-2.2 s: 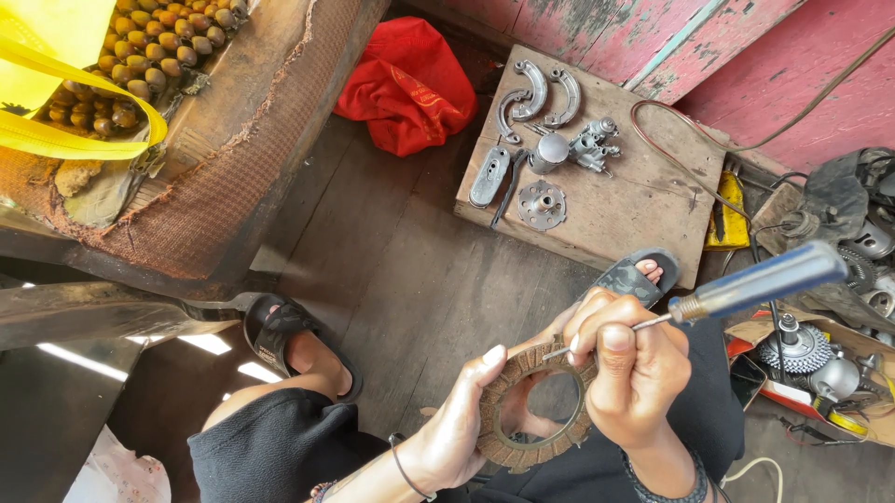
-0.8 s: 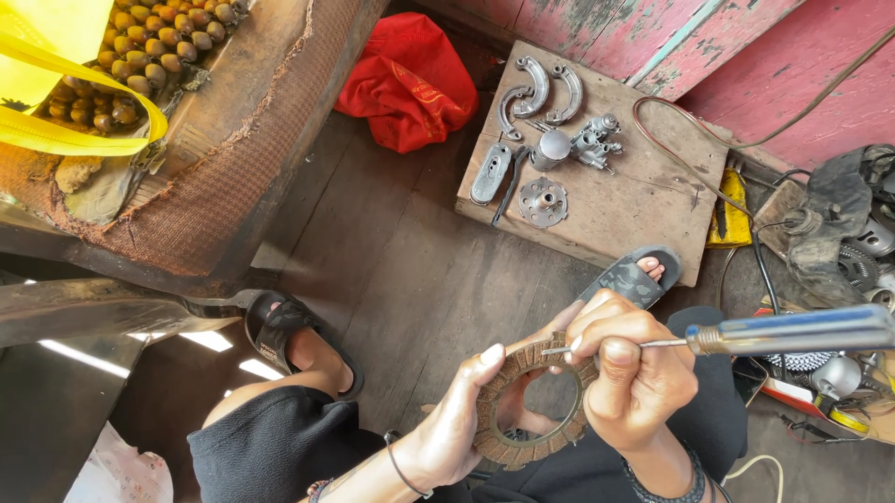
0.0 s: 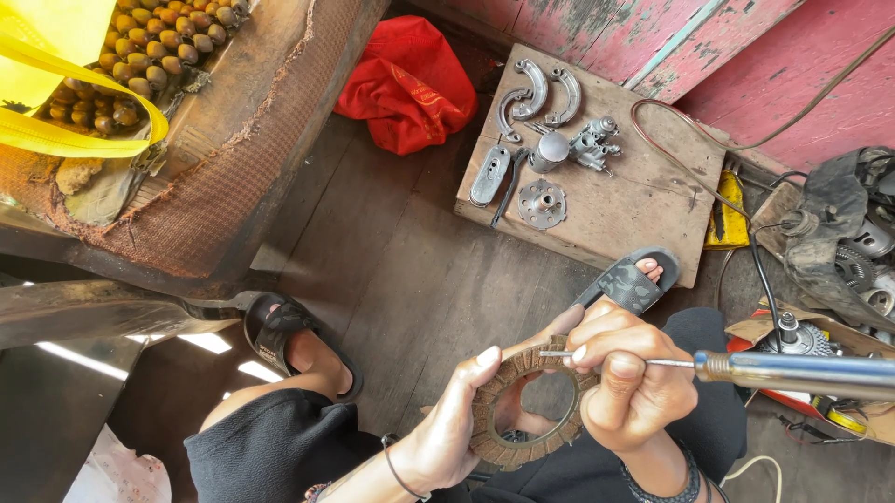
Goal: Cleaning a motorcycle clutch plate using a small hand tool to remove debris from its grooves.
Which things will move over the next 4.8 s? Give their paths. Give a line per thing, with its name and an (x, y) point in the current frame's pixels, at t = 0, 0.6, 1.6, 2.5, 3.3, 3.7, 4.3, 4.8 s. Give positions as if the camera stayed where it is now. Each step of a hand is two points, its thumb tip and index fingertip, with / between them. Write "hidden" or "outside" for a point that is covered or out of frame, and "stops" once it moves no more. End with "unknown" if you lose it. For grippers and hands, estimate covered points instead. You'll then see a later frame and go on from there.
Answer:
brown ring-shaped clutch plate: (533, 405) (532, 404) (532, 403) (479, 329) (486, 338) (489, 349) (520, 358) (518, 361)
blue-handled flat screwdriver: (710, 366) (720, 374) (721, 381) (625, 417) (579, 419) (588, 425) (630, 327) (632, 333)
left hand: (500, 344)/(576, 314) (501, 346)/(581, 315) (499, 347)/(586, 347) (473, 309)/(484, 318) (472, 309)/(485, 328) (465, 300)/(480, 333) (490, 308)/(493, 343) (446, 298)/(505, 336)
right hand: (628, 357)/(586, 357) (632, 361)/(591, 355) (634, 357)/(595, 350) (573, 345)/(565, 327) (539, 356)/(512, 342) (550, 363)/(535, 351) (589, 297)/(563, 289) (592, 306)/(562, 300)

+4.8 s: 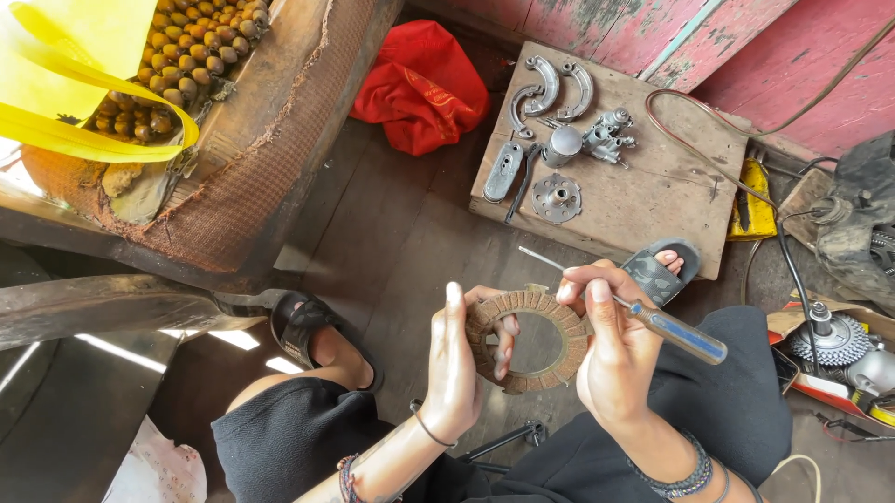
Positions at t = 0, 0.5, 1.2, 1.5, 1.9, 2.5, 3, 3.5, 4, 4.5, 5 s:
brown ring-shaped clutch plate: (527, 341) (532, 344) (533, 346) (540, 344) (555, 358) (542, 368) (533, 364) (530, 365) (506, 360) (515, 362) (530, 365)
blue-handled flat screwdriver: (638, 310) (642, 303) (641, 305) (661, 300) (702, 321) (748, 380) (683, 407) (643, 421) (621, 432) (605, 413) (606, 414)
left hand: (456, 282)/(515, 318) (486, 298)/(522, 323) (478, 294)/(514, 337) (486, 301)/(542, 323) (497, 317)/(586, 302) (481, 307)/(583, 315) (486, 311)/(597, 295) (482, 336)/(575, 303) (470, 344)/(575, 320) (489, 351)/(568, 307) (516, 356)/(575, 314)
right hand: (597, 285)/(569, 281) (604, 281)/(573, 281) (601, 282)/(573, 285) (624, 276)/(595, 278) (674, 293)/(636, 287) (719, 361)/(665, 329) (641, 377)/(612, 347) (584, 375)/(577, 352) (566, 380)/(579, 377) (567, 380)/(586, 393) (565, 372)/(585, 395)

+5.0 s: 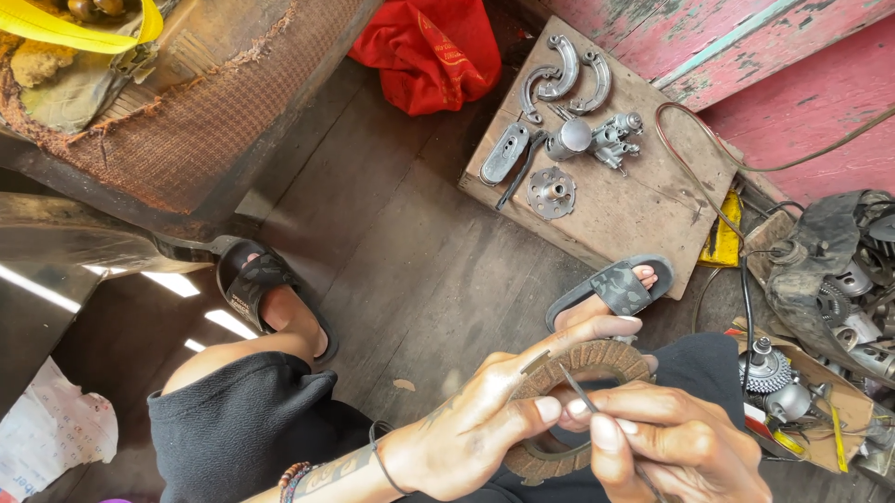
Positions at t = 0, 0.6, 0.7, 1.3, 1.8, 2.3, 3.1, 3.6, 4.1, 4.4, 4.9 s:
brown ring-shaped clutch plate: (575, 409) (554, 400) (548, 382) (565, 411) (576, 419) (591, 423) (577, 418) (573, 415) (566, 413) stops
blue-handled flat screwdriver: (643, 472) (718, 447) (791, 417) (793, 492) (659, 439) (650, 442) (648, 437) (636, 438) (646, 429) (642, 430) (639, 430)
left hand: (563, 399)/(632, 357) (532, 371)/(602, 303) (520, 352)/(587, 293) (511, 345)/(622, 309) (528, 409)/(651, 362) (600, 478)/(663, 351) (564, 424)/(654, 353) (558, 416)/(646, 347) (546, 411)/(641, 338) (545, 412)/(638, 339) (553, 411)/(636, 334)
right hand: (599, 415)/(618, 444) (669, 407)/(636, 352) (713, 410)/(622, 357) (693, 439)/(653, 394) (625, 433)/(653, 417) (645, 457)/(624, 401) (626, 451)/(626, 410) (595, 444)/(626, 420) (635, 439)/(648, 411) (599, 424)/(632, 413) (597, 415)/(627, 409)

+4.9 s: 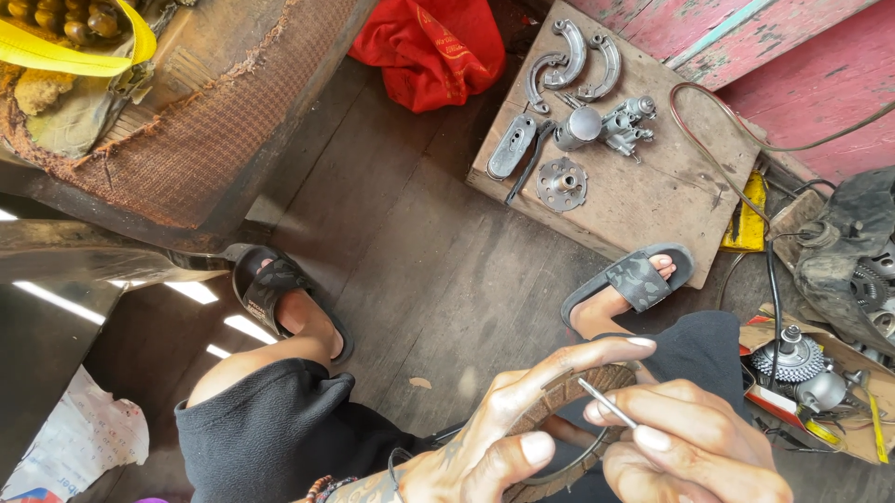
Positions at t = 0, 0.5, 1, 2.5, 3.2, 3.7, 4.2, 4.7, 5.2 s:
brown ring-shaped clutch plate: (566, 433) (557, 432) (545, 427) (542, 422) (557, 427) (556, 427) (555, 427) (548, 429) (542, 432)
blue-handled flat screwdriver: (652, 442) (650, 443) (655, 437) (639, 448) (786, 405) (782, 387) (766, 344) (777, 358) (781, 361)
left hand: (549, 440)/(643, 347) (535, 435)/(643, 343) (521, 436)/(633, 344) (519, 426)/(624, 336) (555, 418)/(632, 334) (548, 425)/(622, 332) (553, 416)/(635, 346) (545, 421)/(628, 360) (542, 427)/(620, 349)
right hand: (608, 425)/(638, 421) (633, 445)/(625, 405) (648, 441)/(619, 395) (601, 444)/(615, 426) (697, 391)/(648, 392) (705, 381)/(652, 382) (689, 357)/(642, 377) (701, 362)/(653, 376) (708, 364)/(657, 377)

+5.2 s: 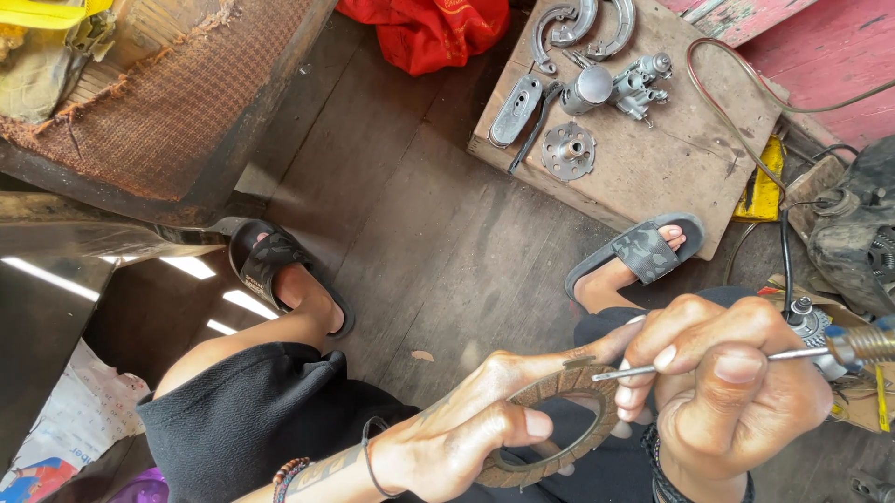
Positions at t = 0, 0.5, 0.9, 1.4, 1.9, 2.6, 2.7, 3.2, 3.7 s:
blue-handled flat screwdriver: (825, 351) (799, 346) (779, 314) (756, 291) (764, 319) (748, 311) (745, 310) (773, 296) (740, 317)
left hand: (549, 421)/(634, 333) (547, 416)/(636, 343) (547, 410)/(634, 358) (550, 411)/(619, 397) (549, 413)/(613, 410) (545, 411)/(617, 407) (546, 411)/(616, 407) (540, 413)/(624, 402) (542, 412)/(616, 401)
right hand: (741, 355)/(675, 364) (693, 349)/(645, 359) (677, 334)/(635, 349) (663, 321)/(632, 346) (654, 343)/(622, 357) (646, 342)/(615, 361) (649, 343)/(615, 360) (690, 327)/(639, 348) (642, 348)/(612, 367)

